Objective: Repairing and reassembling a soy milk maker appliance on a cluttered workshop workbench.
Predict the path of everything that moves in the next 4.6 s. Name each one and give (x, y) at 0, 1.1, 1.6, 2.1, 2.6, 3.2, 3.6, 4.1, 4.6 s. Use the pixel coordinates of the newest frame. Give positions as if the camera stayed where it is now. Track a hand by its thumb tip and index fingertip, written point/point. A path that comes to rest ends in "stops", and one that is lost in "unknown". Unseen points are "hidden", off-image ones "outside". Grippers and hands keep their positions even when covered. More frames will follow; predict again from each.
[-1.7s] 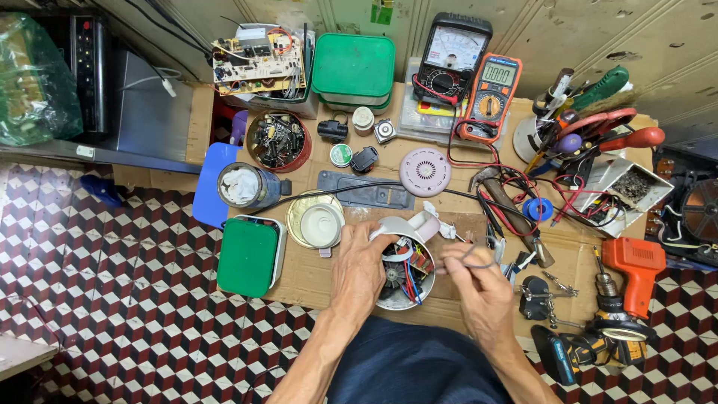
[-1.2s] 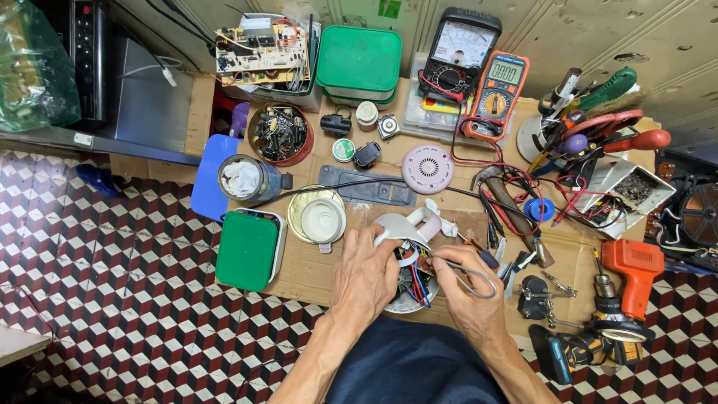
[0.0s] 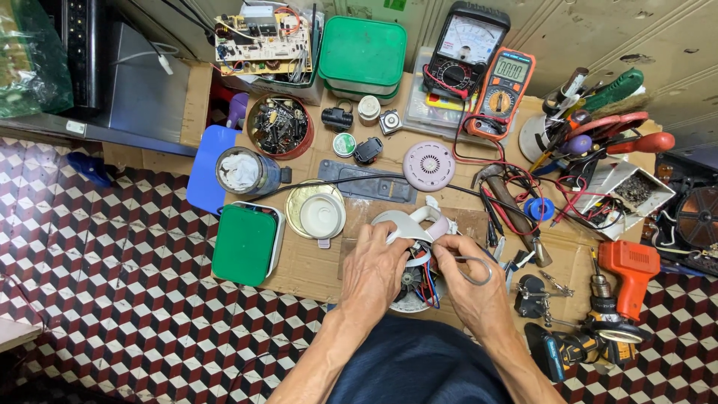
white soy milk maker: (411, 265) (411, 265) (412, 266) (417, 254) (414, 253) (409, 251) stops
looped metal wire tool: (471, 267) (455, 260) (479, 253) (507, 272) (496, 270) (450, 232) (438, 223) (450, 225) (445, 239)
left hand: (404, 256)/(411, 240) (411, 257)/(411, 240) (409, 257)/(405, 239) (401, 239)/(398, 222) (396, 230)/(382, 219) (395, 237)/(381, 215) (403, 233)/(389, 214) (400, 224)/(386, 217) (399, 230)/(392, 207)
right hand: (439, 252)/(439, 246) (432, 242)/(436, 232) (449, 244)/(447, 246) (476, 253)/(473, 245) (465, 251)/(462, 242) (435, 235)/(447, 220) (420, 232)/(433, 231) (434, 235)/(442, 231) (437, 241)/(444, 242)

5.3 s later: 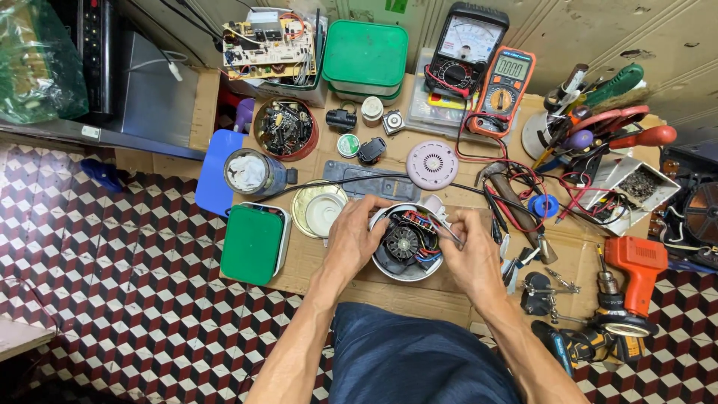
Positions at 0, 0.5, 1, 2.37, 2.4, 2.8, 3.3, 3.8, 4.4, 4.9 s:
looped metal wire tool: (447, 228) (449, 227) (453, 230) (453, 231) (454, 231) (464, 236) (458, 242) (477, 260) (457, 248) hidden
left hand: (387, 222)/(385, 205) (392, 228)/(393, 202) (393, 230)/(396, 211) (390, 261)/(380, 235) (393, 261)/(387, 237) (435, 268)/(437, 260) (443, 270)/(449, 231) (446, 269)/(449, 233) (367, 245)/(367, 225) (388, 290)/(363, 213)
right hand: (443, 237)/(454, 221) (442, 234)/(447, 230) (443, 235)/(447, 231) (442, 241)/(455, 245) (441, 241)/(454, 245) (448, 244)/(452, 246) (449, 246)/(456, 248) (466, 272)/(462, 268) (466, 269)/(469, 257) (388, 267)/(399, 241)

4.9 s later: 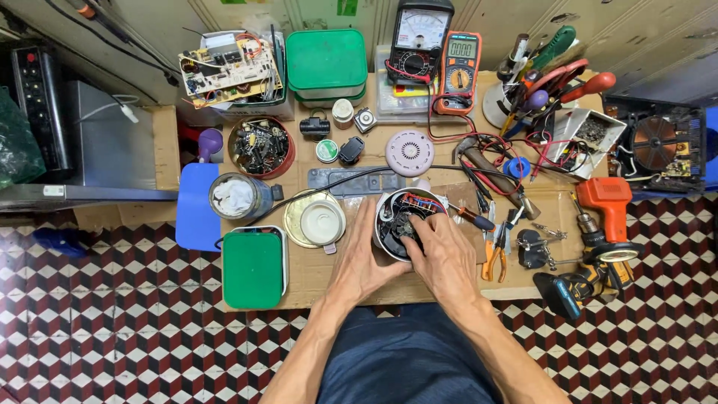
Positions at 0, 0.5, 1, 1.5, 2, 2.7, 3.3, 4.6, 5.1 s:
round white lid: (321, 222) (321, 222) (321, 222) (321, 222) (321, 222) (321, 222) (321, 222) (331, 224) (343, 230)
left hand: (409, 266)/(370, 199) (412, 273)/(379, 200) (413, 274)/(380, 199) (414, 274)/(381, 199) (408, 276)/(388, 193) (401, 270)/(386, 194) (403, 272)/(383, 191) (319, 231)/(304, 224) (330, 238)/(319, 230)
right hand: (406, 244)/(411, 217) (419, 251)/(424, 218) (435, 256)/(431, 229) (433, 260)/(421, 220) (437, 259)/(426, 218) (413, 252)/(400, 210) (430, 262)/(422, 218) (430, 285)/(443, 265) (426, 256)/(427, 240)

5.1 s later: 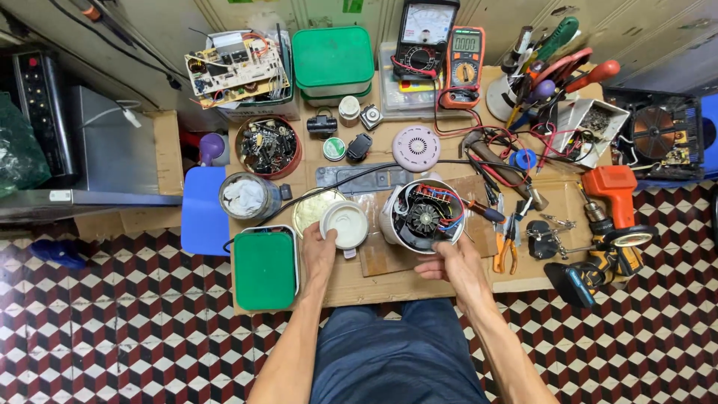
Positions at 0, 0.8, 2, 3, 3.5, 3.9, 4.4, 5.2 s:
white soy milk maker: (424, 215) (453, 257) (435, 267) (440, 250) (443, 251) (475, 247) (470, 252) (459, 251)
round white lid: (344, 224) (378, 214) (386, 220) (387, 219) (388, 213) (390, 207) (379, 207) (375, 217)
left hand: (332, 233)/(318, 226) (376, 212)/(369, 201) (379, 222)/(371, 213) (389, 203)/(393, 204) (396, 195)/(401, 198) (399, 180)/(410, 178) (398, 168)/(415, 173) (402, 174)/(414, 179)
right hand: (438, 246)/(436, 231) (496, 304)/(488, 284) (489, 303)/(478, 281) (491, 272)/(479, 253) (493, 272)/(481, 253) (536, 281)/(519, 280) (522, 325)/(513, 309) (512, 285)/(503, 275)

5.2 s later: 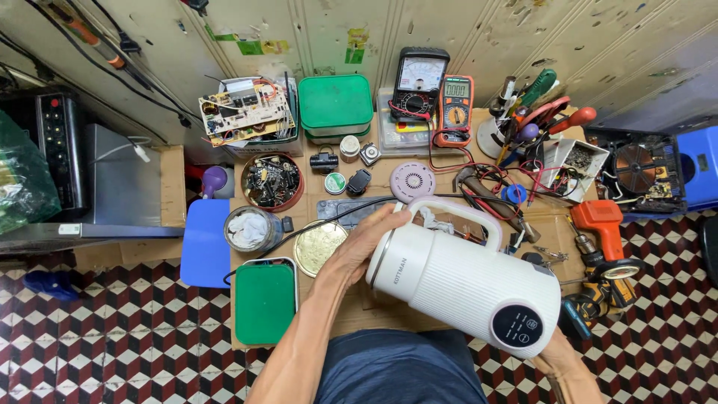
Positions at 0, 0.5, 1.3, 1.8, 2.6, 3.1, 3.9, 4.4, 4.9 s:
white soy milk maker: (463, 281) (462, 282) (433, 253) (436, 246) (451, 246) (442, 217) (443, 241) (438, 232) (438, 232)
left hand: (404, 210)/(415, 213) (406, 219)/(422, 227) (400, 242)/(411, 241) (412, 226)/(412, 213) (421, 232)/(423, 214) (410, 230)/(398, 214) (375, 279)/(373, 261) (213, 320)/(224, 300) (141, 265)/(158, 251)
right hand: (518, 315)/(509, 304) (512, 312)/(498, 310) (482, 267)/(465, 237) (486, 243)/(475, 227) (501, 228)/(480, 218) unknown

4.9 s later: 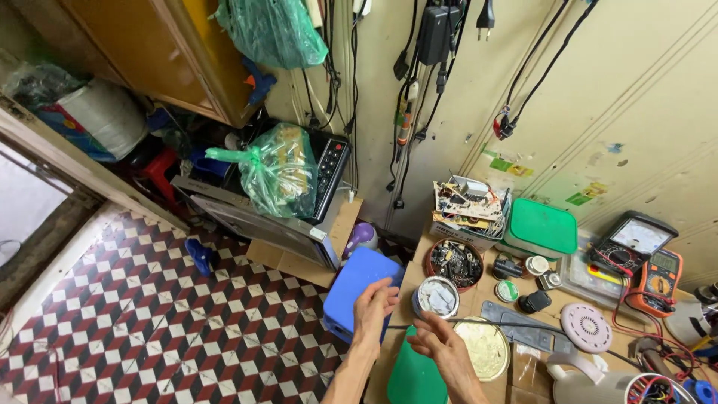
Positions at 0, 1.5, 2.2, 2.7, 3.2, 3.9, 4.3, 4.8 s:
black power cord: hidden (401, 105) (510, 43) outside outside outside outside hidden
left hand: (385, 289)/(392, 283) (380, 140)/(382, 148) (362, 123)/(359, 125) outside outside outside outside outside
right hand: (425, 332)/(426, 315) (429, 97)/(437, 96) (476, 104)/(489, 97) outside outside outside outside unknown

